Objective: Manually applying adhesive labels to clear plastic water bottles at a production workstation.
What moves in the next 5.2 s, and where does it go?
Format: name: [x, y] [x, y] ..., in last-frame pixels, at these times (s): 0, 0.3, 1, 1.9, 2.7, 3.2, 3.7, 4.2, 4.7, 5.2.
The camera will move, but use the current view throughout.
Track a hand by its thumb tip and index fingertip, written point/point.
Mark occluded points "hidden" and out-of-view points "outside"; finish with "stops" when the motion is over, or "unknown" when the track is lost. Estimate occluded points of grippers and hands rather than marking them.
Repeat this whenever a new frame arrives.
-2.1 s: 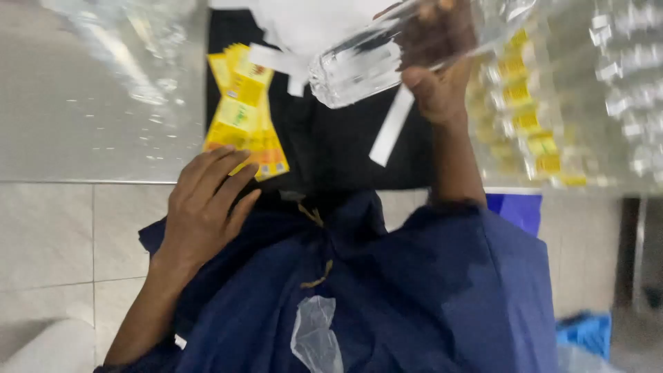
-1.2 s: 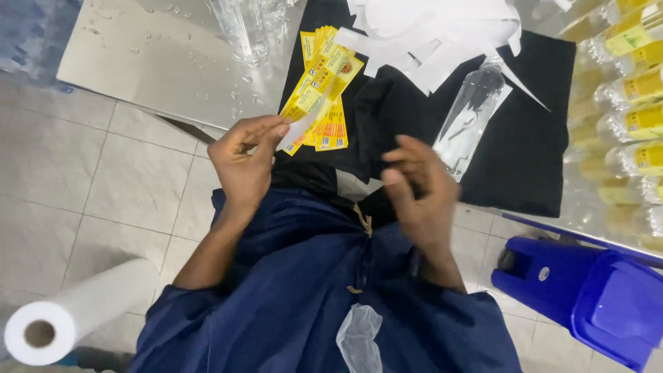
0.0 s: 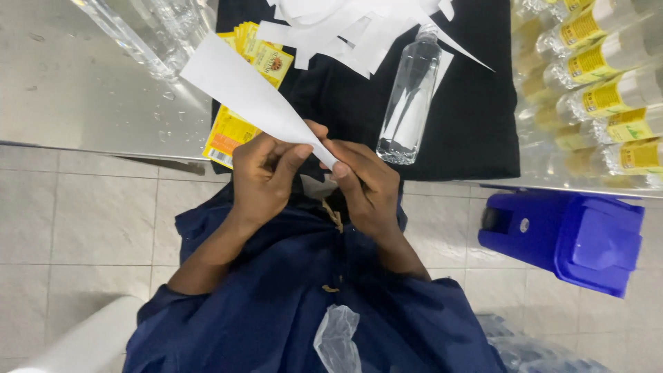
yellow adhesive label: [259, 102] [305, 87] [357, 122] [284, 170] [337, 135] [185, 156] [321, 130] [392, 131] [416, 131] [407, 137]
white label backing strip: hidden hidden [481, 97] [281, 172] [341, 137] hidden hidden hidden hidden hidden
left hand: [314, 142]/[314, 141] [333, 182]/[329, 140] [280, 150]/[274, 138] [248, 213]/[257, 167] [322, 129]/[335, 124] [132, 168]/[167, 147] [349, 99]/[325, 32] [449, 135]/[505, 15] [380, 121]/[375, 72] [369, 125]/[367, 85]
right hand: [338, 167]/[328, 141] [353, 162]/[341, 144] [524, 95]/[514, 120] [308, 163]/[289, 151] [349, 125]/[334, 112] outside [346, 152]/[363, 90] [413, 118]/[417, 119] [457, 133]/[455, 149] [443, 148]/[441, 157]

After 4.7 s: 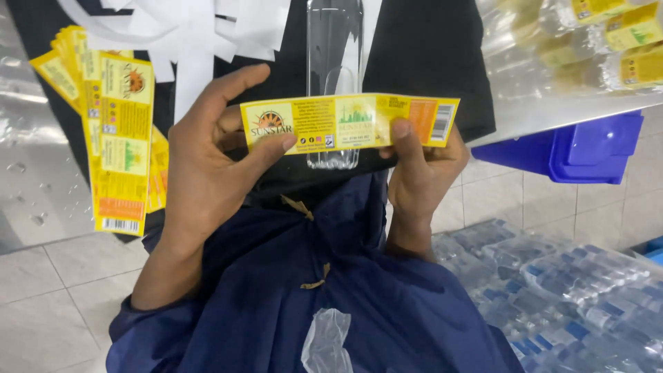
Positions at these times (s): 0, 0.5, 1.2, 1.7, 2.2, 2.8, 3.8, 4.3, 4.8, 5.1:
clear plastic water bottle: [335, 70] [335, 70] [335, 70] [339, 73] [444, 174] [351, 262] hidden hidden hidden hidden
clear plastic water bottle: hidden hidden hidden hidden hidden hidden hidden hidden outside [300, 131]
yellow adhesive label: [350, 122] [342, 129] [336, 124] [329, 123] [331, 214] [300, 255] hidden hidden hidden hidden
yellow adhesive label: [123, 145] [123, 145] [123, 145] [123, 145] [123, 145] [123, 145] [123, 145] [68, 180] [53, 209] [67, 159]
left hand: [293, 137]/[264, 72] [287, 137]/[266, 82] [290, 133]/[271, 78] [286, 131]/[252, 76] [369, 201]/[342, 137] [212, 197]/[314, 195] [168, 166]/[116, 138] [79, 186]/[56, 170] [40, 194]/[15, 181] [54, 168]/[63, 145]
right hand: [400, 119]/[404, 131] [389, 135]/[392, 141] [427, 122]/[465, 99] [307, 58]/outside [374, 236]/[511, 170] [360, 329]/[426, 309] unknown

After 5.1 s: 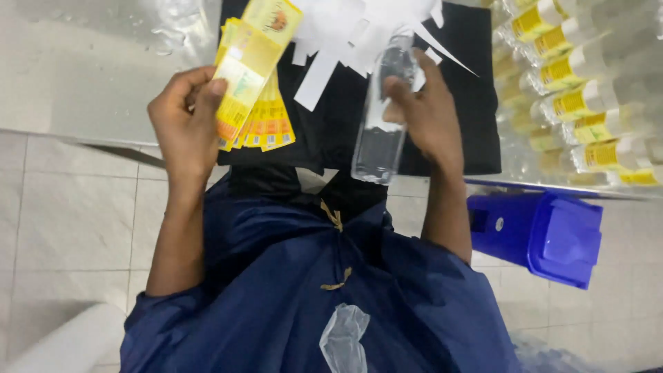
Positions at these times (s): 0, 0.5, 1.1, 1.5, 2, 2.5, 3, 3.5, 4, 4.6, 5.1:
yellow adhesive label: [250, 68] [339, 110] [349, 120] [323, 79] [331, 79] [369, 101] [366, 143] [352, 151] [298, 118] [291, 104] [298, 87]
white label backing strip: hidden hidden hidden hidden hidden hidden hidden [380, 173] [331, 156] [339, 94] hidden
left hand: [215, 82]/[217, 76] [314, 102]/[330, 104] [343, 148]/[343, 144] [337, 147]/[333, 143] [327, 141]/[322, 136] [345, 184]/[360, 124] [370, 191]/[368, 155] [357, 164]/[355, 149] [285, 135]/[285, 121] [277, 126]/[272, 111] [284, 183]/[298, 181]
right hand: [388, 75]/[404, 48] [350, 159]/[363, 118] [335, 165]/[364, 117] [354, 164]/[365, 133] [364, 169]/[361, 143] [358, 164]/[357, 159] [375, 174]/[378, 177] [341, 164]/[371, 124] [390, 86]/[383, 59] [347, 72]/[312, 68] outside

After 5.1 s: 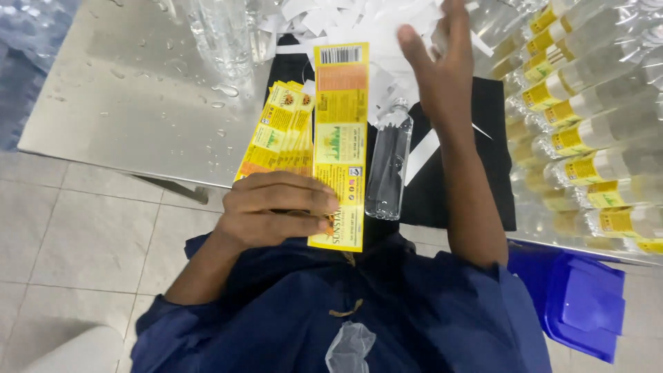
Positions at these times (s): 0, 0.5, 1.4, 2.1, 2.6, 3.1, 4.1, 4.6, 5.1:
clear plastic water bottle: [390, 161] [390, 161] [390, 161] [390, 161] [397, 156] [447, 277] [635, 303] hidden hidden
yellow adhesive label: [340, 147] [412, 189] [381, 197] [386, 183] [382, 186] [378, 259] [579, 276] hidden hidden
left hand: [315, 223]/[326, 222] [298, 199]/[326, 135] [353, 195]/[343, 164] [361, 188]/[354, 159] [364, 219]/[345, 178] [383, 277]/[404, 217] unknown
right hand: [410, 35]/[434, 4] [461, 173]/[469, 165] [418, 207]/[438, 195] [443, 187]/[454, 186] [387, 140]/[422, 119] [426, 302]/[527, 286] [649, 291]/outside unknown

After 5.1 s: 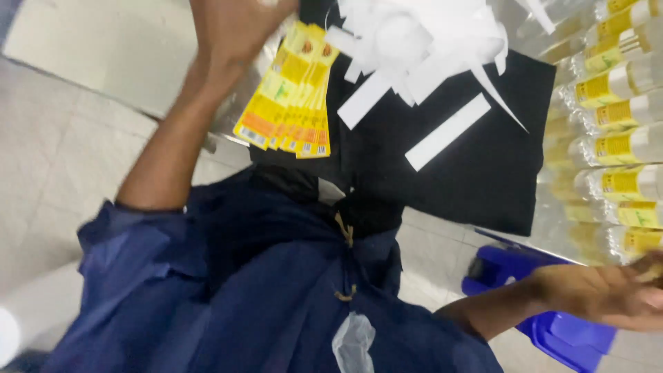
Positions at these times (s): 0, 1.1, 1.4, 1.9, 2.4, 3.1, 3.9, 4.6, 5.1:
yellow adhesive label: [276, 87] [366, 89] [341, 79] [329, 81] [291, 95] [313, 97] [324, 113] [379, 157] [359, 201]
white label backing strip: hidden hidden hidden hidden hidden hidden hidden [360, 201] [382, 218]
left hand: [311, 12]/outside [282, 138]/[299, 124] [345, 159]/[346, 157] [331, 146]/[334, 144] [353, 155]/[356, 153] [337, 156]/[328, 168] [350, 169]/[319, 188] [362, 196]/[371, 174] [382, 212]/[386, 199]
right hand: [602, 273]/[641, 256] [348, 156]/[362, 115] [375, 138]/[397, 103] [337, 174]/[366, 141] [365, 172]/[342, 163] [359, 172]/[353, 161] [347, 182]/[352, 177] [375, 191]/[376, 192] [369, 224]/[375, 175]

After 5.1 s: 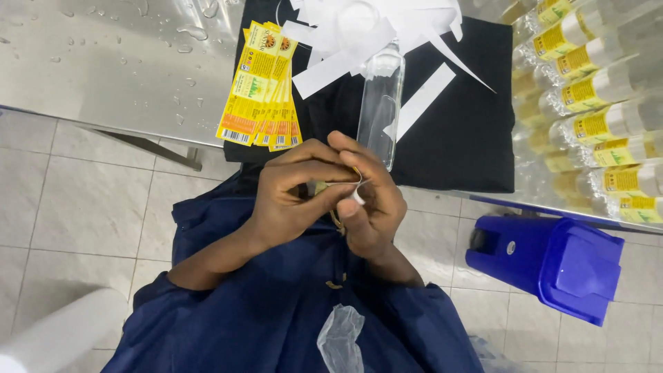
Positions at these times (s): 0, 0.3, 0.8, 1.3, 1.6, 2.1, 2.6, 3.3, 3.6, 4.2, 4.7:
yellow adhesive label: [337, 186] [341, 184] [345, 182] [334, 193] [336, 192] [337, 195] [339, 175] [264, 144] [310, 129] [388, 143] [400, 134]
white label backing strip: [357, 195] [366, 191] [356, 194] [356, 197] [355, 187] [364, 194] [371, 179] hidden hidden hidden hidden
left hand: [356, 189]/[358, 176] [359, 184]/[361, 173] [356, 180]/[359, 176] [358, 181]/[363, 173] [361, 181]/[367, 172] [361, 183]/[368, 174] [351, 170]/[357, 161] [221, 198]/[198, 171] [267, 172]/[249, 172] [319, 199]/[344, 114] [368, 139]/[359, 136]
right hand: [345, 201]/[345, 155] [371, 196]/[341, 152] [372, 179]/[344, 153] [370, 182]/[341, 151] [362, 185]/[341, 151] [386, 177]/[351, 155] [359, 168]/[362, 163] outside [441, 12]/outside [402, 140]/[478, 86] [444, 143]/[483, 104]

